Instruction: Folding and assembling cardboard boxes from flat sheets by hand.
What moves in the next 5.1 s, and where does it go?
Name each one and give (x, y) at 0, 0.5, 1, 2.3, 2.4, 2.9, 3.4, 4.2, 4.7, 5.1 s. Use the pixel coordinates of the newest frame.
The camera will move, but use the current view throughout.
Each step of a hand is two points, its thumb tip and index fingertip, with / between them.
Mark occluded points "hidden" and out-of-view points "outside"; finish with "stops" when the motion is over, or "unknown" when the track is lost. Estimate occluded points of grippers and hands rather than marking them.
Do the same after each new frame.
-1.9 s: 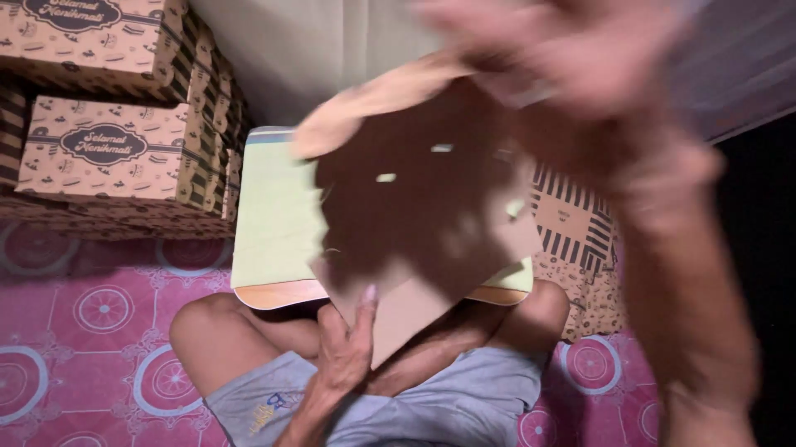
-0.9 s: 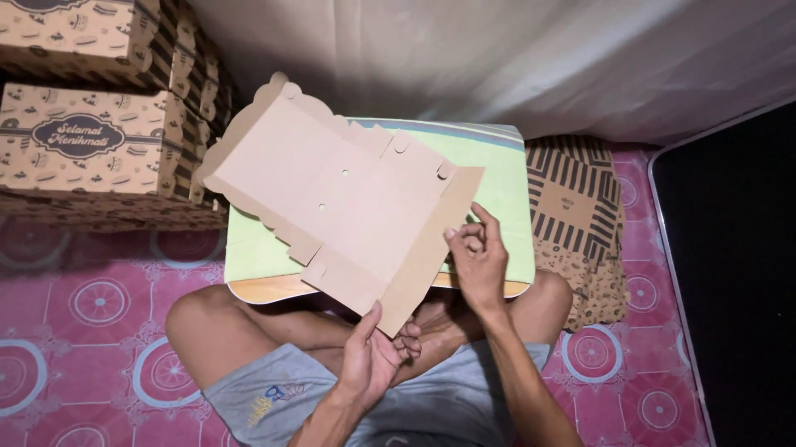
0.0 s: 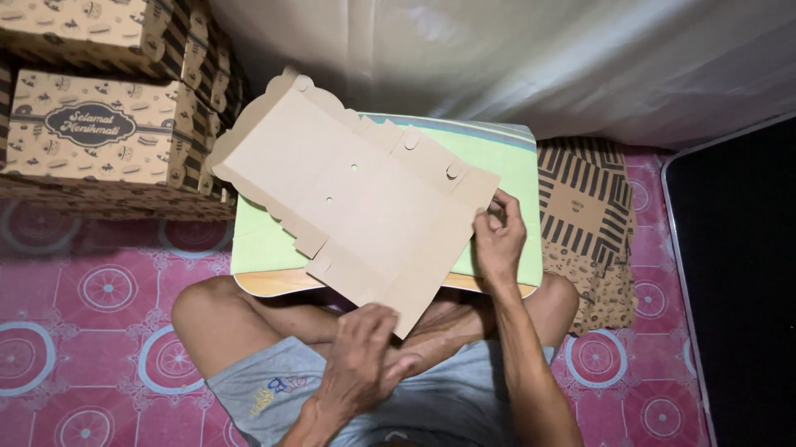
left hand: (417, 355)/(396, 317) (412, 336)/(402, 308) (393, 321)/(402, 305) (377, 275)/(378, 275) (376, 272)/(379, 271) (381, 259)/(376, 260) (344, 294)/(338, 285) (372, 293)/(370, 303) (372, 288)/(371, 300) (381, 285)/(378, 298)
right hand: (481, 211)/(490, 194) (478, 215)/(483, 217) (464, 172)/(486, 177) (452, 193)/(455, 182) (446, 201)/(449, 182) (437, 321)/(452, 236) (423, 285)/(444, 226) (386, 250)/(404, 242) (409, 262)/(403, 254) (380, 252)/(394, 232)

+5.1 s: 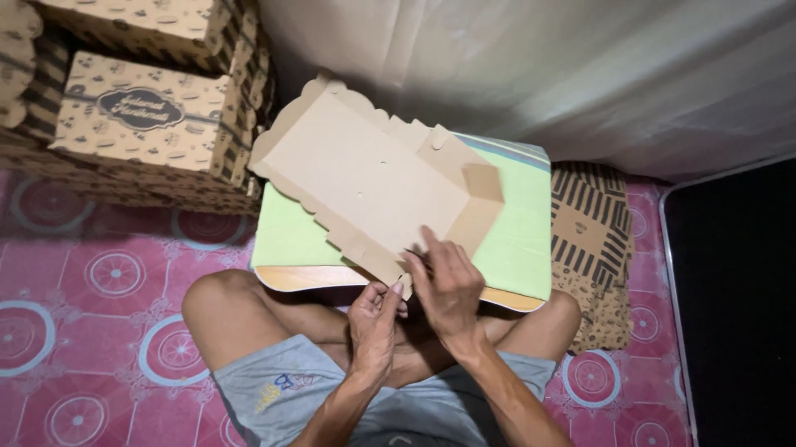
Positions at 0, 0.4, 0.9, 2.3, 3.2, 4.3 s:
left hand: (398, 286)/(394, 299) (400, 285)/(397, 298) (418, 273)/(418, 276) (415, 264)/(415, 267) (422, 259)/(418, 264) (398, 262)/(423, 255)
right hand: (406, 253)/(422, 234) (441, 280)/(442, 268) (427, 252)/(423, 245) (428, 249)/(425, 246) (429, 251)/(416, 244) (426, 250)/(423, 241)

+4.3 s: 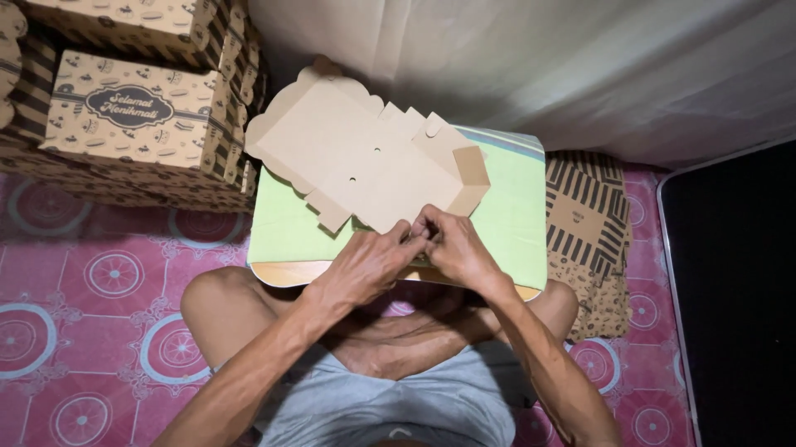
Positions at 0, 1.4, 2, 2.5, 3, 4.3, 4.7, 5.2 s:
brown cardboard box with scalloped lid: (367, 164) (350, 187) (349, 187) (349, 188) (348, 187) (351, 186) (350, 188) (380, 200)
left hand: (393, 254)/(418, 246) (428, 241)/(426, 251) (430, 242)/(431, 249) (430, 242)/(432, 249) (429, 241)/(432, 248) (426, 243)/(422, 249) (421, 243)/(419, 245) (326, 245)/(325, 231)
right hand: (421, 242)/(418, 233) (440, 239)/(443, 230) (442, 239)/(446, 231) (442, 239)/(445, 232) (439, 239)/(442, 234) (441, 250)/(448, 229) (441, 240)/(442, 240) (491, 208)/(486, 210)

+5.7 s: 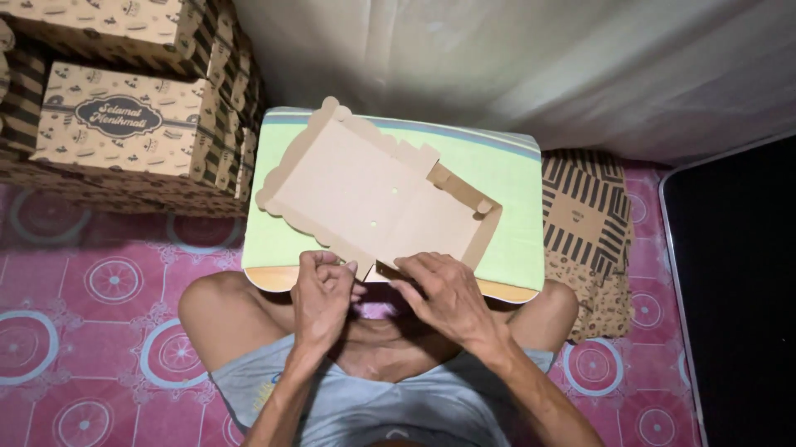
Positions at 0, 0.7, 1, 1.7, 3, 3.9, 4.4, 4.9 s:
brown cardboard box with scalloped lid: (379, 201) (377, 198) (376, 199) (374, 199) (413, 212) (421, 205) (439, 213) (441, 217)
left hand: (349, 263)/(335, 257) (370, 242)/(369, 218) (383, 252)/(380, 229) (369, 251)/(366, 230) (368, 247)/(363, 248) (396, 270)/(386, 271) (385, 281)/(385, 282) (381, 272)/(387, 271)
right hand: (395, 281)/(395, 268) (394, 275)/(387, 271) (422, 197)/(419, 183) (409, 191)/(405, 190) (448, 208)/(444, 196) (393, 254)/(383, 252) (405, 256)/(409, 265) (395, 262)/(406, 267)

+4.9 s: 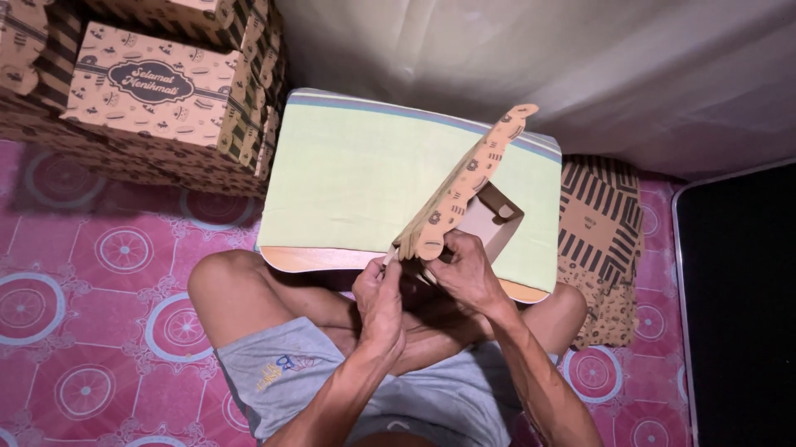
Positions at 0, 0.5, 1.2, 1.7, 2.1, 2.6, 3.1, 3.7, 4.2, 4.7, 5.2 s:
brown cardboard box with scalloped lid: (460, 211) (458, 208) (464, 213) (456, 208) (447, 203) (454, 209) (432, 226) (405, 205) (397, 190) (398, 193) (395, 198)
left hand: (394, 263)/(400, 262) (407, 254)/(409, 262) (412, 254)/(404, 258) (400, 254)/(404, 262) (407, 257)/(411, 265) (417, 256)/(413, 271) (386, 250)/(388, 264) (373, 192)/(347, 186) (442, 207)/(437, 216) (436, 215)/(436, 221) (433, 214)/(432, 218)
right hand: (412, 253)/(423, 258) (415, 246)/(417, 251) (420, 244)/(419, 252) (415, 243)/(411, 246) (414, 243)/(413, 250) (413, 258)/(415, 259) (488, 201)/(498, 189) (456, 228)/(457, 224) (459, 228)/(456, 232) (451, 222)/(452, 229) (452, 224)/(452, 229)

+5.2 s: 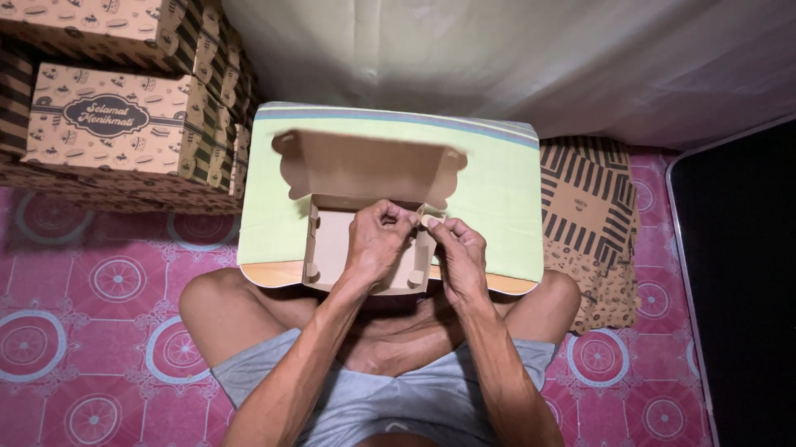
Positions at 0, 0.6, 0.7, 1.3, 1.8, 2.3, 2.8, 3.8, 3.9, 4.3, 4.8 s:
brown cardboard box with scalloped lid: (369, 202) (369, 213) (368, 214) (367, 217) (368, 212) (366, 211) (366, 220) (403, 208) (407, 208) (403, 206) (399, 200)
left hand: (409, 216)/(410, 219) (408, 226)/(408, 232) (409, 229)/(404, 242) (404, 233)/(403, 242) (407, 228)/(405, 244) (405, 224)/(416, 244) (401, 243)/(393, 253) (351, 248)/(336, 245) (350, 252)/(338, 246) (324, 244)/(328, 237) (318, 235)/(322, 224)
right hand: (429, 224)/(431, 228) (422, 225)/(425, 221) (421, 225)/(425, 223) (430, 224)/(424, 228) (434, 223)/(442, 216) (441, 217)/(438, 210) (418, 222)/(429, 219) (381, 240)/(393, 216) (351, 253)/(367, 242) (359, 242)/(364, 251) (361, 230)/(366, 231)

